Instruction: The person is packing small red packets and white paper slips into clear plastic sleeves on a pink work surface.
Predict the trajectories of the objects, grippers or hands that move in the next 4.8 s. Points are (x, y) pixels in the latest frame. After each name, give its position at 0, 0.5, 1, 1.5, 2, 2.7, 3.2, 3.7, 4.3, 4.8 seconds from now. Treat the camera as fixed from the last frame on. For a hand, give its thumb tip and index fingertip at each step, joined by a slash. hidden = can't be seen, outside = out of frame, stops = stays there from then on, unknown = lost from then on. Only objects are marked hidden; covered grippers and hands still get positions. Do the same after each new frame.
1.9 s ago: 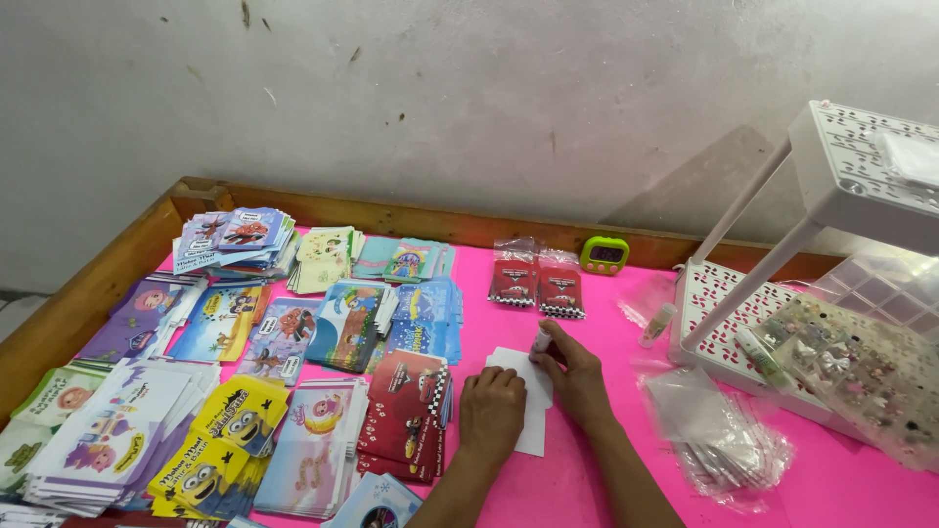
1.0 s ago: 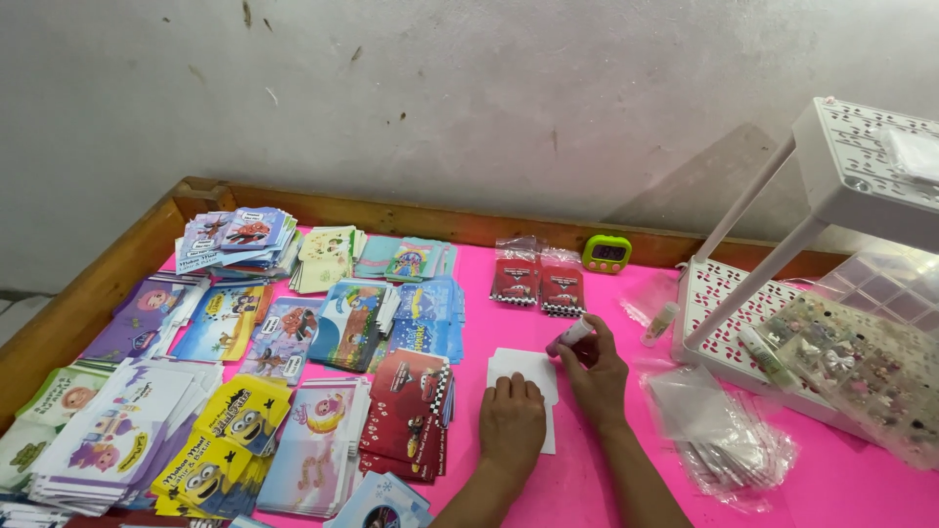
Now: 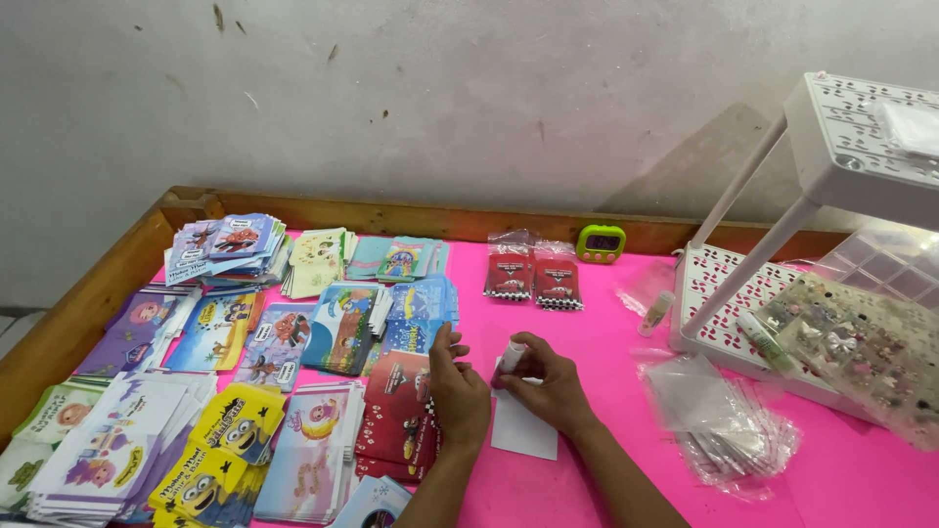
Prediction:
small glue stick: (511, 358) (507, 364) (503, 364) (505, 348) (504, 335) (526, 341) (549, 314) (563, 323) stops
left hand: (464, 373)/(450, 325) (489, 402)/(488, 322) (500, 422)/(493, 329) (503, 423)/(492, 329) (503, 425)/(492, 330) (503, 425)/(494, 330) (503, 426)/(496, 334) (525, 393)/(503, 340) (524, 399)/(500, 345) (525, 401)/(500, 344)
right hand: (503, 387)/(510, 337) (504, 392)/(502, 346) (506, 393)/(498, 346) (503, 374)/(499, 331) (502, 358)/(503, 317) (512, 354)/(527, 331) (549, 331)/(559, 299) (557, 336)/(565, 320) (579, 360)/(576, 348) (547, 375)/(556, 359)

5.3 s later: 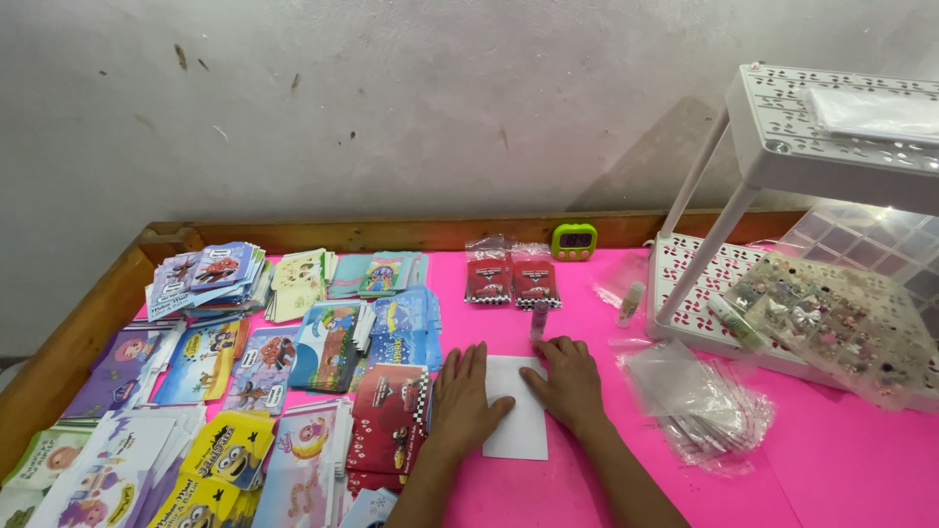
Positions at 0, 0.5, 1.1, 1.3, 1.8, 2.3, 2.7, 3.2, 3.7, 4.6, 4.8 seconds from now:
white paper envelope with flaps: (515, 408) (515, 407) (514, 409) (514, 411) (516, 433) stops
left hand: (508, 403)/(479, 348) (508, 403)/(478, 347) (489, 387)/(483, 362) (489, 388)/(486, 367) (490, 378)/(488, 365) (492, 386)/(489, 380) (494, 387)/(491, 384) (496, 383)/(491, 382) (493, 386)/(493, 385) stops
right hand: (526, 372)/(538, 345) (526, 370)/(534, 359) (516, 379)/(526, 365) (516, 380)/(526, 354) (522, 379)/(517, 372) (551, 357)/(539, 341) (533, 385)/(524, 372) (531, 382)/(523, 371) (529, 386)/(525, 378) (531, 392)/(525, 385) (533, 394)/(525, 384)

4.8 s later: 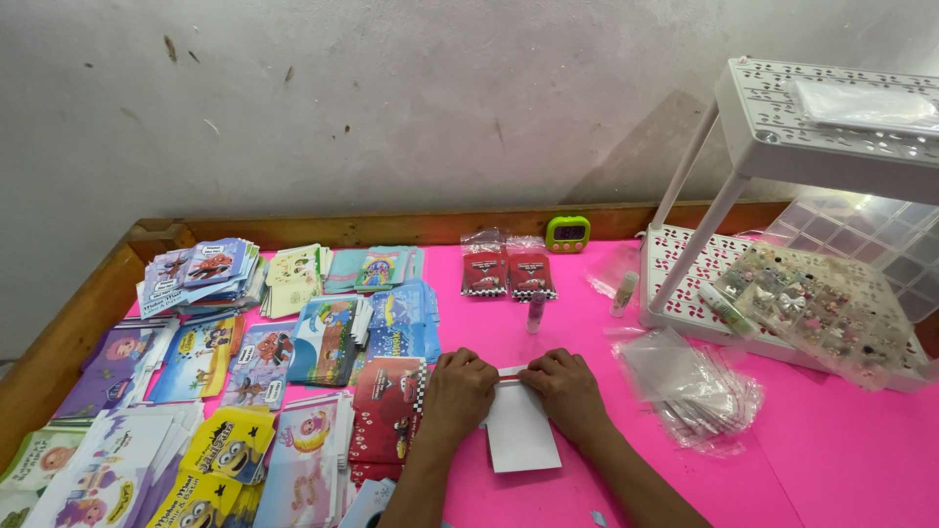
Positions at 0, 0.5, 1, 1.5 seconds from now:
left hand: (489, 379)/(491, 382) (490, 379)/(491, 380) (493, 383)/(495, 379) (508, 381)/(509, 377)

